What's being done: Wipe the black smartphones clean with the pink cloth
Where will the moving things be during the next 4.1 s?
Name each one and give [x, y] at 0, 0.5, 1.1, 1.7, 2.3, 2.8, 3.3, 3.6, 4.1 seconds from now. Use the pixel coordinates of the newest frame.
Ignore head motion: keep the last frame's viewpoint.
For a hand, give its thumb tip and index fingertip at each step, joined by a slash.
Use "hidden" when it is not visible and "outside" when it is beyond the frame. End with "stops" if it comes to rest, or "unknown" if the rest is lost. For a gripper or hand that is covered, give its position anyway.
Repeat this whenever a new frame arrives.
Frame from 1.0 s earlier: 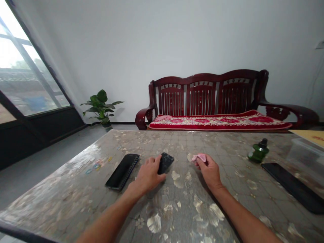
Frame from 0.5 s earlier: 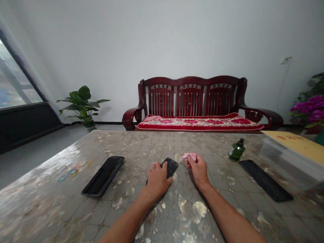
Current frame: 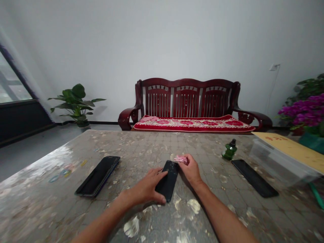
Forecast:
small pink cloth: [181, 160] [171, 170] [173, 166] [173, 162] [170, 165] [169, 164] [167, 165] [171, 163] [176, 161]
left hand: [165, 202]/[168, 173] [165, 202]/[169, 176] [168, 199]/[170, 175] [163, 197]/[170, 177] [164, 196]/[170, 180] [165, 196]/[170, 184] [166, 195]/[170, 184] [165, 196]/[169, 184] [164, 197]/[169, 181]
right hand: [179, 160]/[180, 158] [172, 171]/[168, 171] [175, 168]/[169, 166] [175, 165]/[170, 164] [172, 167]/[167, 165] [170, 166]/[165, 164] [169, 167]/[164, 166] [173, 164]/[168, 163] [178, 163]/[174, 163]

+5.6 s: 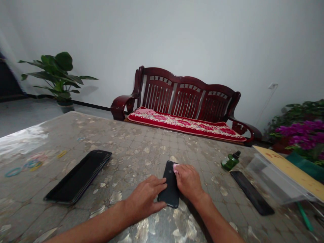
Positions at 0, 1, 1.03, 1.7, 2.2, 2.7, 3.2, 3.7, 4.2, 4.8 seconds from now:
black smartphone: [170, 184] [172, 181] [172, 181] [171, 179] [170, 167] [170, 176] [173, 178] stops
small pink cloth: [176, 168] [183, 163] [184, 163] [188, 160] [186, 159] [173, 168] [170, 171] [173, 174] [178, 168] [178, 175]
left hand: [162, 204]/[168, 188] [163, 192]/[167, 187] [163, 188]/[167, 186] [160, 172]/[176, 165] [162, 180]/[160, 168] [163, 192]/[163, 180] [163, 190]/[164, 189] [166, 192]/[166, 192] [167, 192]/[168, 192] [165, 192]/[169, 190]
right hand: [177, 171]/[172, 170] [184, 163]/[181, 163] [185, 162]/[182, 161] [189, 159]/[186, 158] [186, 160]/[182, 157] [174, 172]/[169, 170] [172, 175]/[167, 173] [177, 176]/[171, 176] [181, 172]/[175, 170] [182, 179]/[175, 176]

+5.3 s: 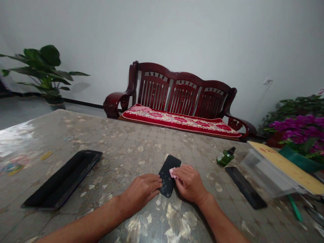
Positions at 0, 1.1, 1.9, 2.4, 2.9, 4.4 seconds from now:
small pink cloth: [173, 172] [179, 162] [171, 159] stops
left hand: [158, 190]/[164, 188] [161, 191]/[164, 191] [163, 197]/[172, 197] [164, 197]/[164, 193] [162, 195]/[166, 189] [161, 191]/[168, 188]
right hand: [177, 176]/[170, 175] [181, 164]/[176, 162] [173, 162]/[168, 160] stops

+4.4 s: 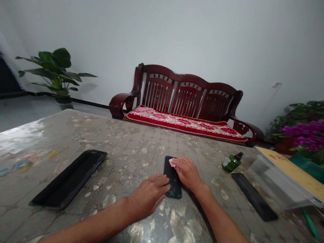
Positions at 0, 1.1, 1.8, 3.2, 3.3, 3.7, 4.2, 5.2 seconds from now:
small pink cloth: [173, 162] [172, 167] [175, 169] [175, 171] [175, 176] [176, 173] [172, 170] [173, 160]
left hand: [165, 195]/[172, 193] [163, 195]/[171, 192] [164, 191]/[169, 187] [165, 190]/[169, 186] [165, 190]/[169, 185] [164, 188]/[169, 183] [163, 188]/[169, 183] [163, 180]/[166, 183]
right hand: [175, 166]/[169, 164] [175, 170]/[169, 169] [178, 172]/[172, 171] [180, 176]/[174, 175] [180, 179]/[174, 178] [180, 177]/[174, 177] [175, 174]/[170, 173] [175, 164]/[170, 160]

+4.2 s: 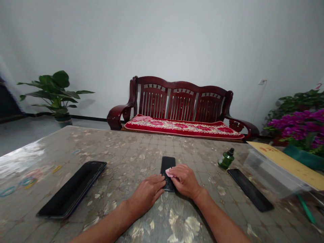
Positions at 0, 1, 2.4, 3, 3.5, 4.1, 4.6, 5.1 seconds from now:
small pink cloth: [169, 172] [170, 163] [176, 164] [171, 167] [170, 167] [170, 166] [170, 165] [172, 164]
left hand: [162, 191]/[167, 185] [161, 183]/[165, 185] [163, 175]/[159, 173] [162, 177]/[163, 165] [156, 178]/[161, 164] stops
right hand: [172, 175]/[167, 175] [172, 166]/[167, 163] [179, 167]/[174, 166] [173, 170]/[169, 169] [173, 169]/[168, 168] [174, 169]/[169, 168] [174, 168]/[169, 166] [175, 167]/[170, 165]

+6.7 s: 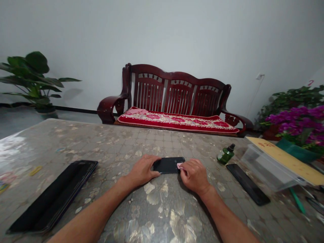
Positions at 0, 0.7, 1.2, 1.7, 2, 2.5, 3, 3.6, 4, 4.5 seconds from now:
small pink cloth: [180, 165] [175, 163] [173, 163] [172, 163] [175, 162] [174, 162] [177, 164] [180, 166] [178, 168] [173, 167]
right hand: [183, 168]/[180, 169] [177, 167]/[172, 165] [175, 167]/[170, 165] [174, 167]/[169, 165] [176, 165]/[172, 163] [174, 166]/[170, 164] [177, 168]/[173, 166] [180, 170]/[177, 170] [178, 171]/[176, 173] [174, 171]/[171, 170]

